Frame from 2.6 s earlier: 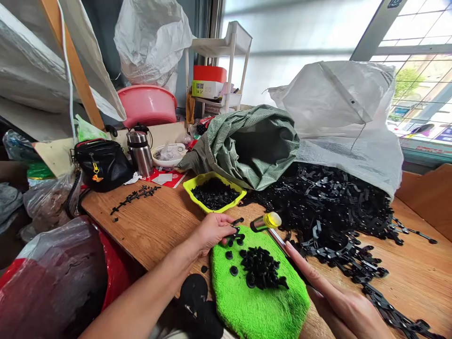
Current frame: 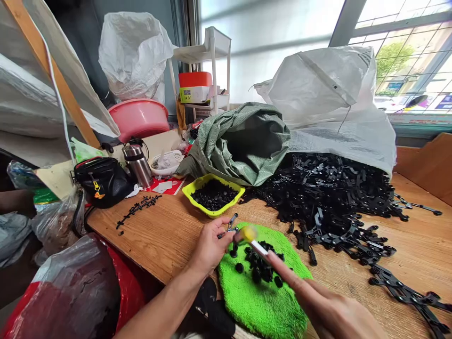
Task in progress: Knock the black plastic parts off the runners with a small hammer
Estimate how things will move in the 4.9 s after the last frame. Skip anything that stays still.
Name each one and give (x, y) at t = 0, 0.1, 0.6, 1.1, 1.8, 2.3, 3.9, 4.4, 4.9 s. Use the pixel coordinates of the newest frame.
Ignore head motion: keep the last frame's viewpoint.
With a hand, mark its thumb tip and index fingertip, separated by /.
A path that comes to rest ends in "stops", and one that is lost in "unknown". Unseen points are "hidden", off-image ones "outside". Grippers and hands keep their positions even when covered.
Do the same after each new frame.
small hammer with yellow-tipped head: (259, 249) (259, 244) (261, 240) (264, 240) (275, 242) (276, 250) hidden hidden (266, 273)
black plastic runner with round parts: (232, 229) (232, 227) (232, 229) (231, 228) (231, 231) (232, 231) (222, 261) (228, 273) (228, 273)
left hand: (239, 231)/(235, 222) (239, 231)/(235, 223) (240, 232)/(236, 224) (236, 233)/(232, 222) (235, 229)/(233, 223) (238, 231)/(235, 224) (227, 252)/(230, 243) (231, 263)/(235, 259) (232, 263)/(237, 264)
right hand: (311, 304)/(272, 254) (311, 298)/(273, 251) (308, 293)/(270, 252) (309, 297)/(272, 253) (325, 295)/(292, 254) (327, 300)/(295, 259) unknown

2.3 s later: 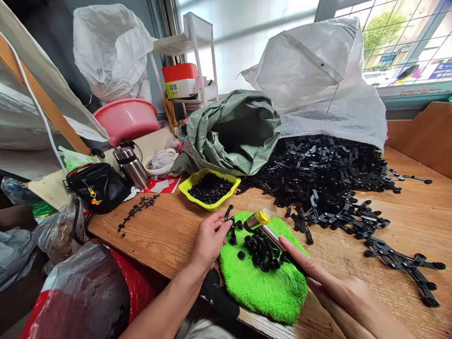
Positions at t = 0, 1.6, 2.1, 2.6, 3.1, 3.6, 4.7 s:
small hammer with yellow-tipped head: (271, 234) hidden hidden (263, 257) (261, 253) (281, 233) (264, 251)
black plastic runner with round parts: (230, 222) (222, 251) (229, 262) (229, 262) (229, 261) (229, 258) (229, 264)
left hand: (235, 221)/(233, 215) (225, 243)/(228, 234) (231, 253)/(234, 248) (232, 253)/(237, 253) stops

